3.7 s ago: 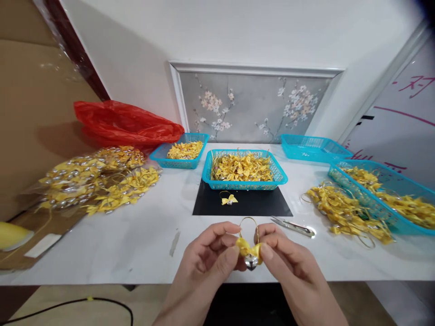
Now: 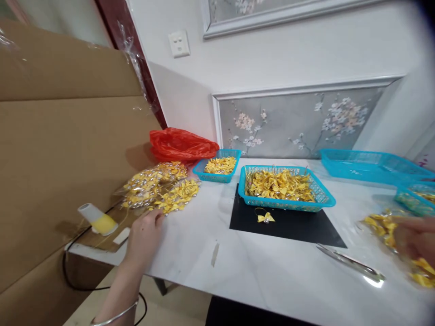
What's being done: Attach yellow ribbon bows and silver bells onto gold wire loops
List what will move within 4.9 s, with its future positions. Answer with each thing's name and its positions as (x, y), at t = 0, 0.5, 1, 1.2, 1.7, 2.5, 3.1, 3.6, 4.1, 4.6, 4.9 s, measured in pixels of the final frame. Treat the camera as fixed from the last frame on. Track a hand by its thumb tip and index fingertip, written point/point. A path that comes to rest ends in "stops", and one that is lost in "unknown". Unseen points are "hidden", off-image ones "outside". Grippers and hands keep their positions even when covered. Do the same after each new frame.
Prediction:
yellow bow with silver bell and gold loop: hidden hidden (285, 183) (291, 217) (287, 252) (287, 262) (287, 267) hidden hidden hidden hidden
left hand: (160, 217)/(164, 218) (240, 253)/(243, 262) (245, 257)/(248, 267) (248, 250)/(253, 239) (287, 260)/(288, 260) (278, 255)/(288, 253) (277, 250)/(293, 271) (273, 247)/(274, 247) (270, 243)/(273, 249) (265, 245)/(271, 256) (265, 248)/(272, 261)

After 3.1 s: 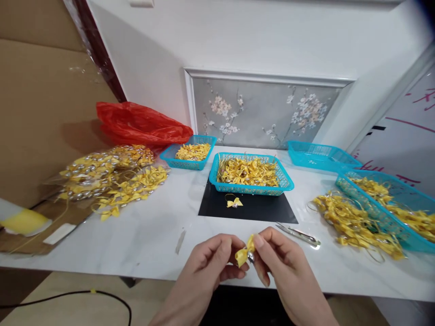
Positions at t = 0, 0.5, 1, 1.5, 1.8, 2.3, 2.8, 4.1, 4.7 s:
left hand: (237, 238)/(250, 256) (236, 234)/(238, 234) (234, 231)/(237, 237) (229, 234)/(235, 243) (229, 236)/(235, 247) (229, 238)/(235, 249) (230, 243)/(236, 252) (242, 245)/(247, 250) (241, 245)/(247, 247)
right hand: (254, 235)/(255, 258) (361, 201)/(348, 201) (324, 200)/(318, 201) (332, 192)/(334, 188) (333, 195)/(335, 190) (269, 174)/(262, 171) (240, 162)/(241, 162) (260, 232)/(251, 230) (255, 233)/(257, 249)

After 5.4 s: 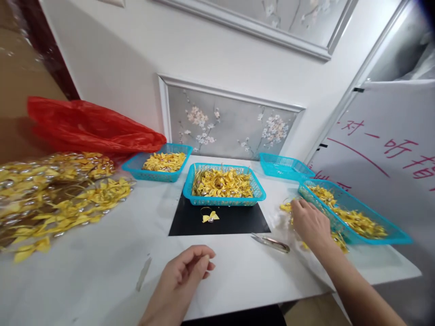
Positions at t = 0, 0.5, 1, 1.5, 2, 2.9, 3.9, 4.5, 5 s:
left hand: (210, 253)/(213, 256) (208, 257)/(212, 268) (203, 261)/(207, 274) (203, 260)/(207, 274) (202, 261)/(207, 274) (211, 262)/(216, 249) (218, 270)/(209, 278) (224, 275)/(212, 286) (217, 275)/(213, 281)
right hand: (297, 210)/(290, 212) (263, 196)/(265, 194) (229, 177)/(230, 173) (228, 178)/(229, 174) (226, 176)/(227, 172) (222, 234)/(225, 248) (227, 268)/(231, 290) (222, 247)/(226, 270) (217, 259)/(219, 276)

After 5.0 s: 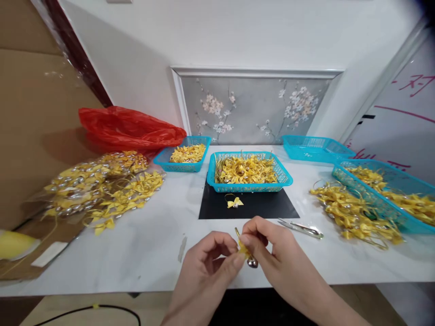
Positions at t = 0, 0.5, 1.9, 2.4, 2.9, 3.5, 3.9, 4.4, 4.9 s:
yellow bow with silver bell and gold loop: (247, 251) (238, 244) (236, 250) (240, 252) (235, 243) (235, 239) (233, 239) (235, 259) (240, 269)
left hand: (245, 250)/(241, 255) (236, 237)/(233, 244) unknown
right hand: (243, 236)/(247, 251) (254, 223)/(255, 242) (236, 229)/(245, 247) (232, 223)/(240, 245) (228, 216)/(236, 238) (241, 227)/(246, 244) (241, 227)/(247, 246) (258, 257)/(245, 267) (266, 272)/(253, 282)

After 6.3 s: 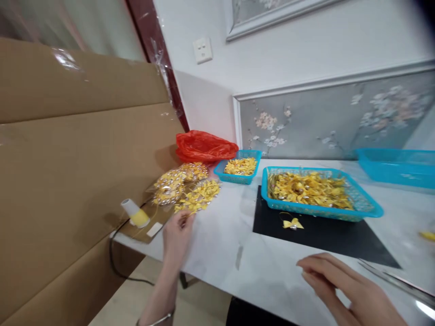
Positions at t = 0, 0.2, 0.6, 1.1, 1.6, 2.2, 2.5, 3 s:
yellow bow with silver bell and gold loop: hidden hidden hidden hidden hidden (323, 210) (318, 220) (322, 268)
left hand: (196, 212)/(196, 214) (193, 211)/(194, 215) (194, 210)/(194, 206) (216, 227)/(217, 221) (242, 237)/(246, 236) (307, 226)/(298, 206) (337, 227)/(333, 221) (323, 238)/(343, 253)
right hand: (306, 275)/(298, 273) (314, 259)/(303, 261) (326, 187)/(324, 191) (307, 184)/(309, 180) (313, 170)/(313, 170) (335, 188)/(340, 198) (346, 199)/(348, 209) (351, 180)/(336, 181)

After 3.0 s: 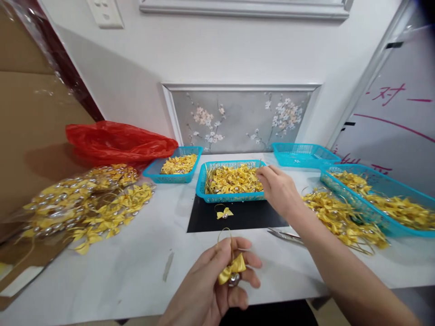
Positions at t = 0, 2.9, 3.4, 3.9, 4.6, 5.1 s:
yellow bow with silver bell and gold loop: hidden hidden hidden (256, 196) (258, 246) (245, 245)
right hand: (260, 178)/(252, 179) (262, 181)/(262, 179) (247, 169)/(247, 165) (258, 171)/(257, 185) (252, 214)/(255, 228) (263, 246)/(246, 249)

